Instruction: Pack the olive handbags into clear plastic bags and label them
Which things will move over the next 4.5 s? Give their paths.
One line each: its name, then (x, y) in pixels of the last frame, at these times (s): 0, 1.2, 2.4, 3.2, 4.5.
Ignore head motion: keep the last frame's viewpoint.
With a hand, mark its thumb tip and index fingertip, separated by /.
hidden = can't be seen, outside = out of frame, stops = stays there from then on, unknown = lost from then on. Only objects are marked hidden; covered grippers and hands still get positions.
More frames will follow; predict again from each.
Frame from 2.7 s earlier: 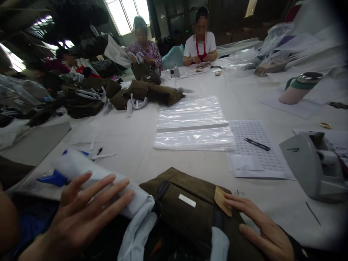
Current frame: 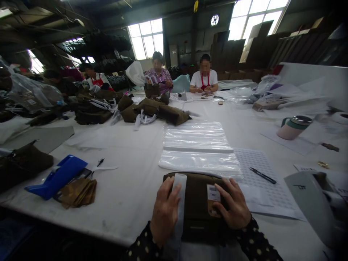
olive handbag: (197, 207) (193, 202) (194, 185) (194, 185) (189, 190)
black thread snips: (263, 175) (263, 175) (263, 175) (264, 176) (208, 161)
left hand: (176, 199)/(182, 185) (174, 156)/(176, 159) (182, 151)/(179, 152) (182, 163)/(184, 165) (180, 166)/(183, 167)
right hand: (217, 200)/(215, 186) (200, 201)/(201, 183) (208, 158)/(207, 160) (263, 179)/(270, 180) (208, 164)/(204, 161)

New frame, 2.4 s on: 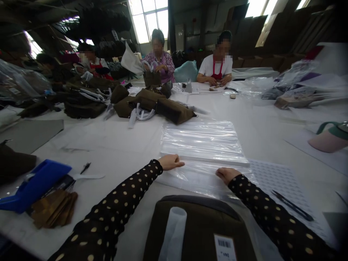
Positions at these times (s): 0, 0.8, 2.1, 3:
olive handbag: (197, 232) (197, 232) (190, 249) (189, 249)
black thread snips: (293, 206) (291, 204) (220, 194) (195, 196)
left hand: (183, 164)/(179, 164) (181, 191)/(184, 194) (178, 198)/(183, 197) (182, 197)/(180, 198)
right hand: (216, 173)/(215, 176) (291, 208)/(299, 209) (221, 201)/(214, 190) (195, 199)/(190, 198)

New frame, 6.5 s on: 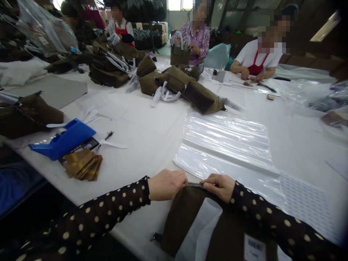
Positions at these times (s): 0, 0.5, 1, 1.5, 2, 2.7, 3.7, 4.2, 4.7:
olive handbag: (216, 226) (215, 226) (214, 226) (215, 226) (217, 229) (216, 227) (216, 210) stops
black thread snips: (196, 185) (193, 185) (192, 185) (194, 185) (195, 185) (191, 185) outside outside outside
left hand: (185, 185)/(185, 186) (181, 185)/(184, 187) (179, 187)/(184, 187) (179, 179)/(181, 180) (187, 185)/(186, 186) (183, 186)/(182, 188) unknown
right hand: (204, 184)/(199, 185) (197, 183)/(201, 192) (195, 183)/(202, 194) (199, 182)/(199, 187) (201, 183)/(202, 190) (195, 184)/(199, 193) outside (235, 185)/(235, 177) (249, 172)/(249, 171)

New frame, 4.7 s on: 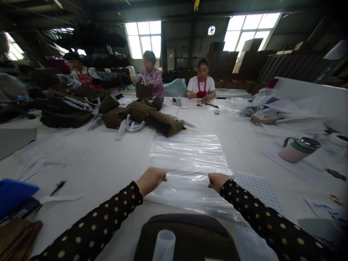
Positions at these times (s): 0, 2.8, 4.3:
olive handbag: (186, 241) hidden (184, 232)
clear plastic bag: (188, 190) outside (192, 186)

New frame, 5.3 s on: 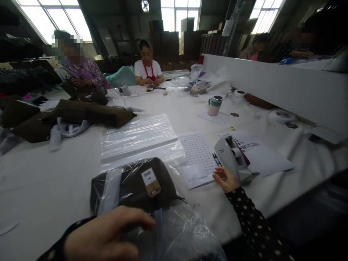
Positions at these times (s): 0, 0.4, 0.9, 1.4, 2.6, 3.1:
clear plastic bag: (150, 207) (150, 215) stops
small white label sticker: hidden hidden hidden hidden (207, 189) (203, 170)
left hand: (130, 260)/(149, 227) (196, 174)/(194, 166) (201, 175)/(199, 176) (203, 184)/(203, 180) (204, 180)/(205, 180) (190, 194)/(190, 185)
right hand: (214, 174)/(215, 169) (205, 174)/(203, 172) (204, 183)/(205, 180) (206, 184)/(206, 182) (208, 187)/(209, 191) (206, 170)/(207, 173)

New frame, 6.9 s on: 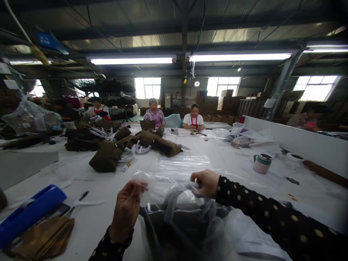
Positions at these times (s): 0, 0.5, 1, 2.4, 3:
olive handbag: (185, 228) (183, 224) (182, 223) (186, 199) (185, 202)
clear plastic bag: (179, 214) (181, 213) (184, 212) (188, 220) (189, 229)
left hand: (138, 186)/(140, 184) (133, 180)/(131, 182) (125, 178)/(126, 179) (146, 236)/(147, 242) (148, 230)/(150, 236)
right hand: (196, 192)/(194, 187) (221, 187)/(219, 178) (251, 180)/(245, 174) outside outside

